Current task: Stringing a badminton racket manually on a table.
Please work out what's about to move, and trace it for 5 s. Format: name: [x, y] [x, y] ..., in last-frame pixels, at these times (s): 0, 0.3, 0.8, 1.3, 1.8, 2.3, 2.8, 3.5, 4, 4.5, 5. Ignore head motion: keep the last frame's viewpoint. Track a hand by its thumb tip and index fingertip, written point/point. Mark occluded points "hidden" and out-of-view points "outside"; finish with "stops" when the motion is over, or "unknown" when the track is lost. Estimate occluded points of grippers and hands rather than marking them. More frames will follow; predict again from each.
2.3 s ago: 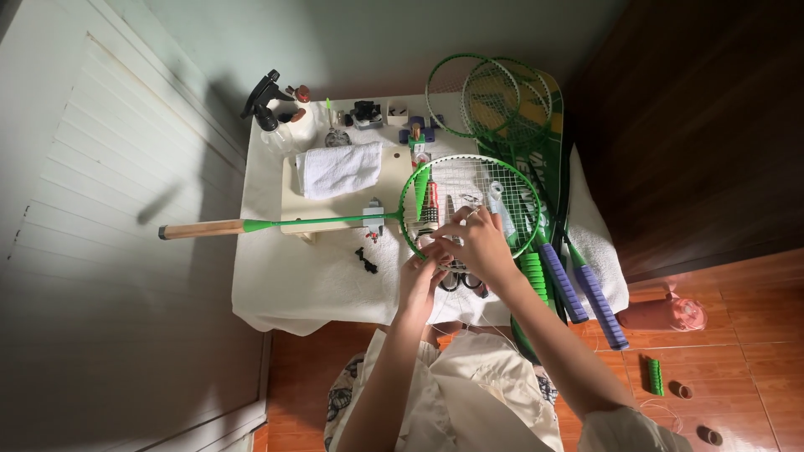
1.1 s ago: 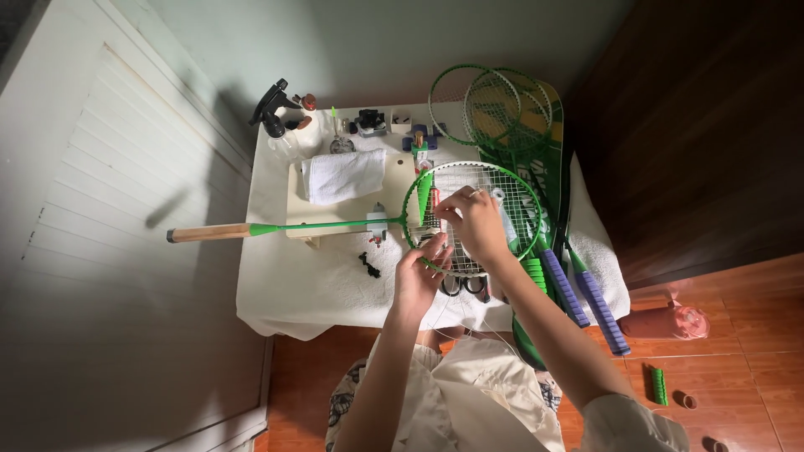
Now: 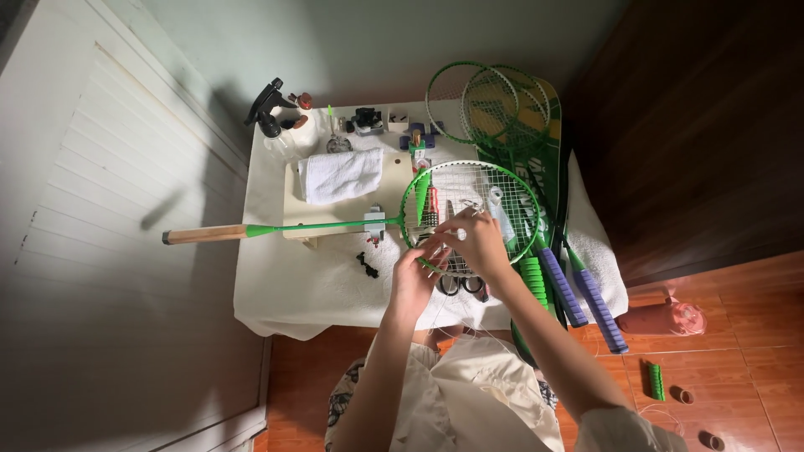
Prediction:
thin white racket string: [440, 239] [439, 242] [436, 237] [433, 229] [435, 226] [435, 229] [434, 222] [435, 220] [434, 219] [429, 213] [437, 207]
left hand: [421, 248]/[434, 240] [418, 251]/[432, 240] [413, 248]/[425, 231] [412, 246]/[427, 237] [414, 244]/[430, 233] [415, 244]/[430, 233] [417, 240]/[430, 222] [416, 237]/[431, 223] [415, 234]/[426, 212] [415, 234]/[430, 214] [415, 230]/[432, 213]
right hand: [440, 237]/[440, 231] [439, 239]/[439, 232] [439, 238]/[439, 231] [428, 225]/[429, 219] [431, 219]/[435, 215] [437, 229]/[437, 224] [433, 222]/[430, 212] [434, 218]/[435, 214] [437, 220]/[438, 217] [426, 213]/[424, 208] [433, 207]/[435, 203]

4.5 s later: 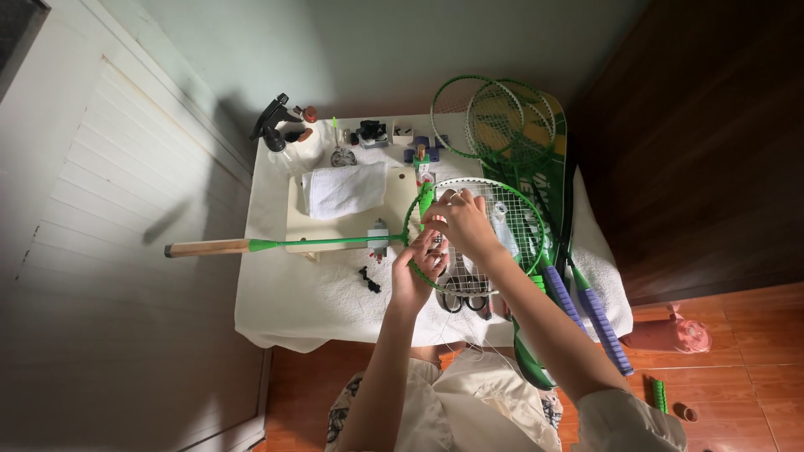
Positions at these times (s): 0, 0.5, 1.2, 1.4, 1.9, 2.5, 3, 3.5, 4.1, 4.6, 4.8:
thin white racket string: [432, 226] [440, 220] [437, 222] [434, 217] [437, 209] [438, 214] [438, 213] [437, 203] [439, 209] [442, 205] [440, 202]
right hand: [429, 225]/[427, 221] [436, 220]/[438, 216] [441, 224]/[442, 222] [434, 219]/[431, 209] [441, 202]/[439, 201] [440, 217]/[438, 213] [440, 216]/[438, 213] [436, 201]/[436, 199] [441, 210]/[444, 203] [443, 205]/[447, 200] [440, 196]/[445, 199]

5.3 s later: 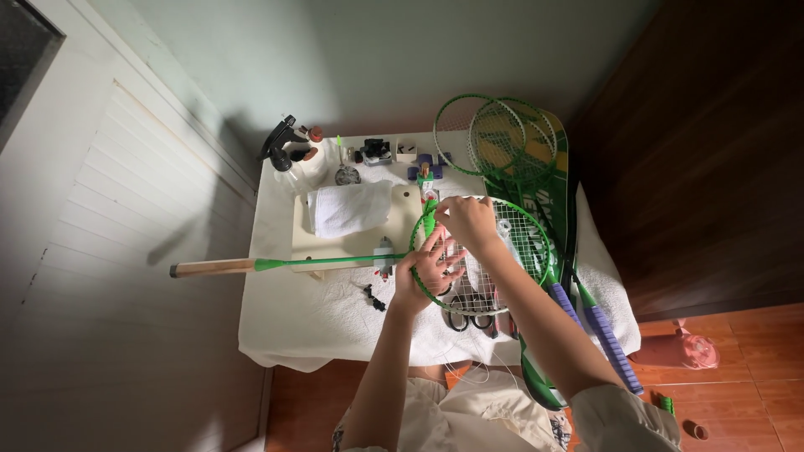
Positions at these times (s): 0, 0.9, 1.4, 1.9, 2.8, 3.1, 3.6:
thin white racket string: [440, 216] [442, 216] [447, 203] [463, 179] [453, 214] stops
left hand: [421, 249]/[442, 225] [407, 244]/[426, 217] [415, 247]/[427, 215] [397, 261]/[435, 236] [432, 235]/[451, 213] [430, 233]/[450, 212] [430, 224]/[452, 208]
right hand: [436, 214]/[441, 215] [436, 215]/[449, 219] [450, 199]/[452, 197] [481, 115]/[478, 112] [456, 214]/[460, 210] [452, 216]/[455, 214] [450, 215]/[452, 213]

